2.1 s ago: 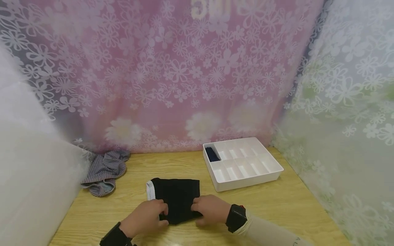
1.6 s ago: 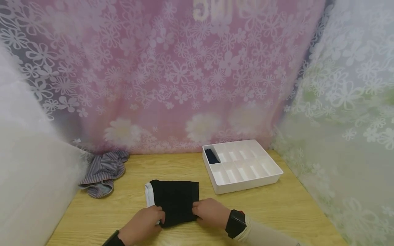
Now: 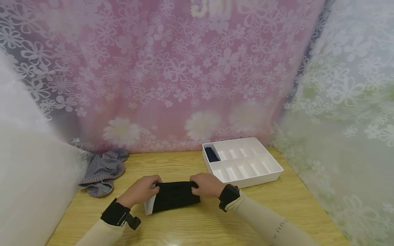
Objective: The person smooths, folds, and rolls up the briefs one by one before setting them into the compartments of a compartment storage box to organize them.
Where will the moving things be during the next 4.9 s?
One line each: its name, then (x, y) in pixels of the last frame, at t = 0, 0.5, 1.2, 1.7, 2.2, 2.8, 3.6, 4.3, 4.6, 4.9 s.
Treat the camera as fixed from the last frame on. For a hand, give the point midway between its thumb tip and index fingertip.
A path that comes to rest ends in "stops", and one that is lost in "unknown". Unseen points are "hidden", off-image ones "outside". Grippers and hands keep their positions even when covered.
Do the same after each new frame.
black briefs with white waistband: (174, 196) (173, 198) (171, 198) (172, 198) (172, 199) (172, 200) (170, 205) stops
left hand: (164, 187) (164, 186) (164, 201) (164, 202) (164, 204) (167, 210) (180, 228) (171, 228) (171, 230) (168, 227)
right hand: (195, 188) (191, 181) (186, 196) (188, 197) (189, 196) (187, 190) (167, 188) (177, 217) (178, 226) (181, 224)

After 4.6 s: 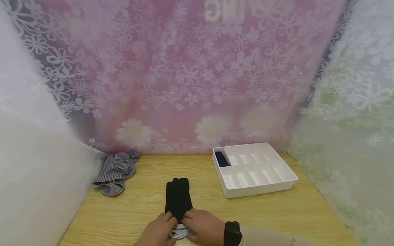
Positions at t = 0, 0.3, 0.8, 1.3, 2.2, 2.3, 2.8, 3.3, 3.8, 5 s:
black briefs with white waistband: (179, 206) (178, 205) (177, 202) (174, 202) (173, 198) (174, 198) (174, 197) (171, 198) (173, 198) (226, 140)
left hand: (179, 234) (177, 230) (180, 222) (177, 213) (174, 208) (175, 206) (176, 201) (176, 197) stops
right hand: (186, 230) (189, 229) (187, 215) (184, 213) (179, 209) (179, 209) (177, 200) (179, 199) (180, 200) (230, 147)

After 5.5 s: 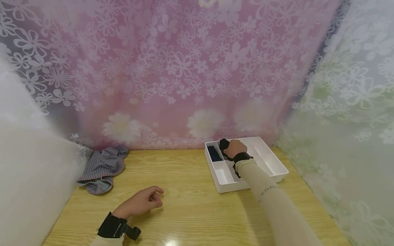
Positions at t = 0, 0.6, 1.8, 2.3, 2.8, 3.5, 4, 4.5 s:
left hand: (166, 197) (171, 190) (179, 200) (170, 162) (158, 153) (113, 167) (104, 182) (109, 182)
right hand: (231, 150) (229, 149) (226, 154) (202, 148) (185, 150) (158, 168) (158, 193) (159, 193)

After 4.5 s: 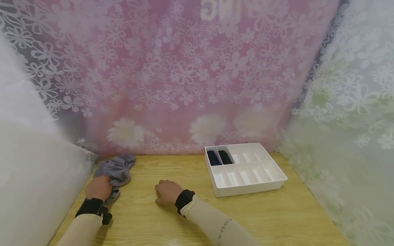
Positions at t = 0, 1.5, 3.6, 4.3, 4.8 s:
gray striped briefs: (113, 175) (173, 185) (177, 211) (177, 207) (176, 206)
left hand: (112, 185) (164, 175) unknown
right hand: (161, 197) (182, 181) (196, 169) unknown

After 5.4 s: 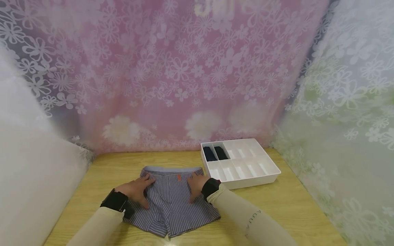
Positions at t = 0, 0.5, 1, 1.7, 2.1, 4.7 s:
gray striped briefs: (172, 200) (171, 197) (171, 196) (172, 196) (172, 196) (190, 200)
left hand: (156, 191) (145, 176) (147, 174) (147, 176) (146, 175) (186, 209)
right hand: (190, 191) (151, 214) unknown

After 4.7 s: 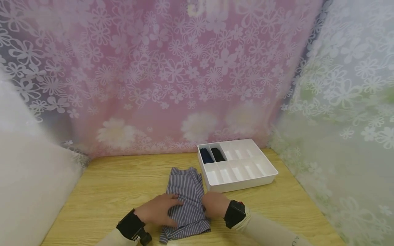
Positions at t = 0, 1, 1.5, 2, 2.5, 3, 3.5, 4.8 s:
gray striped briefs: (187, 204) (173, 201) (170, 204) (169, 204) (169, 204) (168, 201) (169, 200) (172, 199)
left hand: (183, 213) (173, 197) (168, 200) (168, 202) (163, 229) (160, 231) (159, 230) (151, 224)

